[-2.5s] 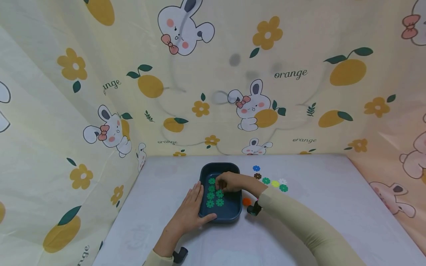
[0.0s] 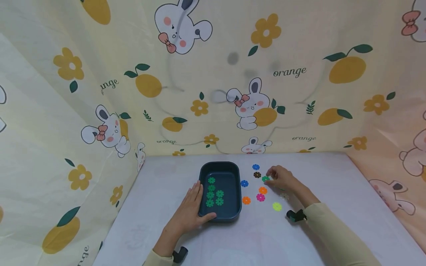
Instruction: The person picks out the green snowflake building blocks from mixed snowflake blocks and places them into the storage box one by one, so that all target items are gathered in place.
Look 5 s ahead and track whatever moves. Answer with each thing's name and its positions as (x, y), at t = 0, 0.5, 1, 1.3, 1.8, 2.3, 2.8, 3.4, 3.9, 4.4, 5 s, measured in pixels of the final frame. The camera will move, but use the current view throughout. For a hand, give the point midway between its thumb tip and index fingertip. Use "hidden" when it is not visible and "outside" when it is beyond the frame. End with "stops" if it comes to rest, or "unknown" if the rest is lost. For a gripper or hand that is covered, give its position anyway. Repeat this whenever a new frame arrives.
green snowflake block: (266, 179) (264, 179) (256, 176) (248, 173) (233, 174) (224, 177) (222, 181) (220, 187) stops
right hand: (269, 180) (268, 178) (261, 174) (253, 172) (239, 173) (229, 176) (226, 178) (224, 183) (223, 182) (230, 173) (255, 171)

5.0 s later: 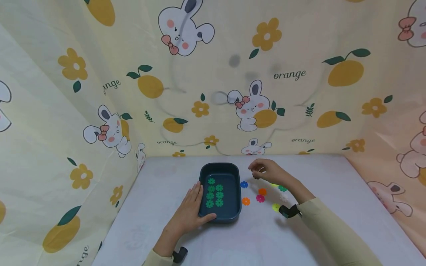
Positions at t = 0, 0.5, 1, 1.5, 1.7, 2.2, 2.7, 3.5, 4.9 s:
green snowflake block: (282, 188) (282, 188) (282, 187) (281, 186) (278, 186) (262, 177) (244, 171) (225, 172) (219, 180)
right hand: (255, 172) (279, 179) (287, 188) (286, 188) (283, 185) (267, 175) (250, 171) (230, 171) (224, 178)

